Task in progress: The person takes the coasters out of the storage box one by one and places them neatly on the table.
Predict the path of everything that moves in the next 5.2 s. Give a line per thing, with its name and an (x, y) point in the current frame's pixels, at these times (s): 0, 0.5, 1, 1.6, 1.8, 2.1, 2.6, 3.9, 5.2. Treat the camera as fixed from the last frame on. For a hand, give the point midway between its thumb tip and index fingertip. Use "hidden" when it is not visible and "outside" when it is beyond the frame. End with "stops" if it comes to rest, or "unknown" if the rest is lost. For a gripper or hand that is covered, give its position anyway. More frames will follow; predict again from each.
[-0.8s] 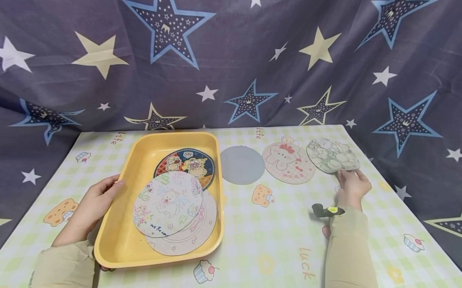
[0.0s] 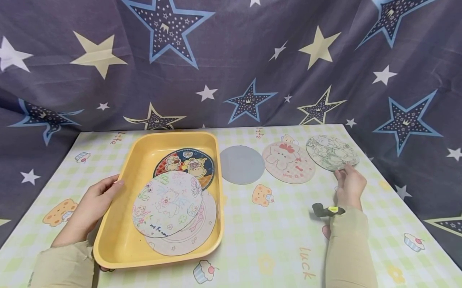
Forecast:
right hand: (339, 163) (344, 165) (343, 167) (343, 168) (344, 167) (345, 167) (346, 161) (341, 152) (329, 142)

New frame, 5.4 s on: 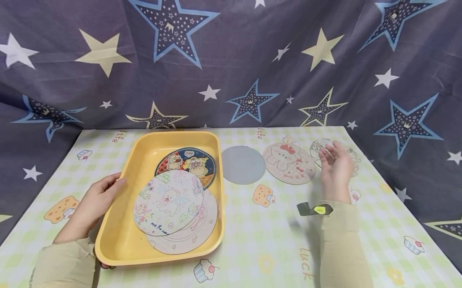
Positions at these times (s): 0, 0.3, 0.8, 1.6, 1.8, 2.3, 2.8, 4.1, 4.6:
right hand: (326, 143) (321, 141) (315, 138) (300, 137) (296, 138) (286, 140) (276, 143) (250, 153) (243, 156)

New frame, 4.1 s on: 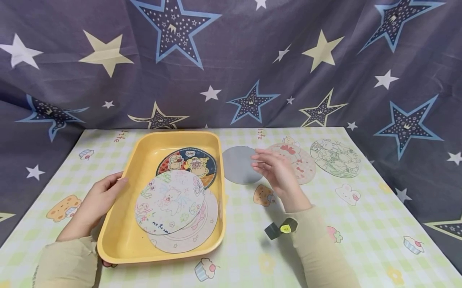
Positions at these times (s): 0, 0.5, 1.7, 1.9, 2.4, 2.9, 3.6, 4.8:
right hand: (251, 153) (244, 156) (222, 152) (217, 150) (208, 145) (195, 145) (181, 148) (173, 157)

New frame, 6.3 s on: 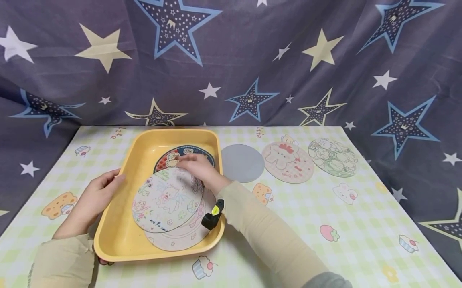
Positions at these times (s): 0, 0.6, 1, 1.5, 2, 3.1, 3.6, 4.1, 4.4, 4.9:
white floral round coaster: (167, 200) (167, 200) (166, 198) (164, 198) (161, 197) (161, 198) (160, 193) (164, 181) (171, 176) (184, 173)
right hand: (172, 161) (178, 163) (175, 172) (172, 176) (165, 173) (163, 170) (166, 166) (175, 158) (184, 154) (202, 153)

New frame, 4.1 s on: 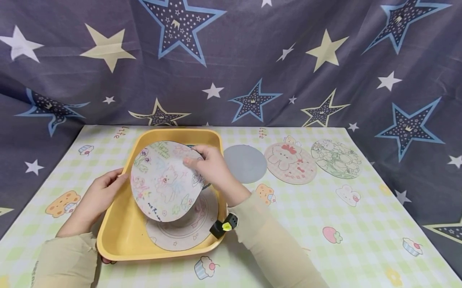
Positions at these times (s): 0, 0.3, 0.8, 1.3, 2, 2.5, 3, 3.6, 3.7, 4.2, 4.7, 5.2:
white floral round coaster: (167, 181) (175, 176) (187, 173) (211, 182) (234, 184) (243, 183) (254, 180) (264, 177) (265, 177) (264, 182) (261, 191) (259, 195)
right hand: (179, 158) (187, 154) (205, 153) (225, 161) (247, 165) (257, 164) (265, 160) (274, 157) (274, 158) (272, 164) (266, 170) (261, 174)

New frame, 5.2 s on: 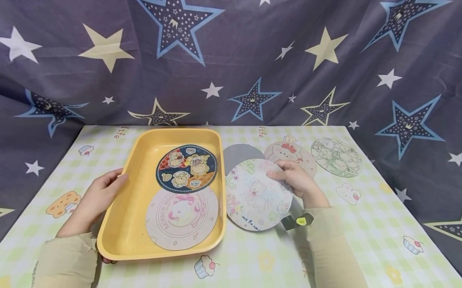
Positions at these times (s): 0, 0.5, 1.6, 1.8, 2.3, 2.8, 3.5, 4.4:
white floral round coaster: (258, 194) (257, 195) (254, 202) (253, 204) (252, 209) (250, 212) stops
right hand: (261, 173) (259, 174) (255, 181) (253, 183) (252, 187) (252, 191) (252, 193) (257, 185)

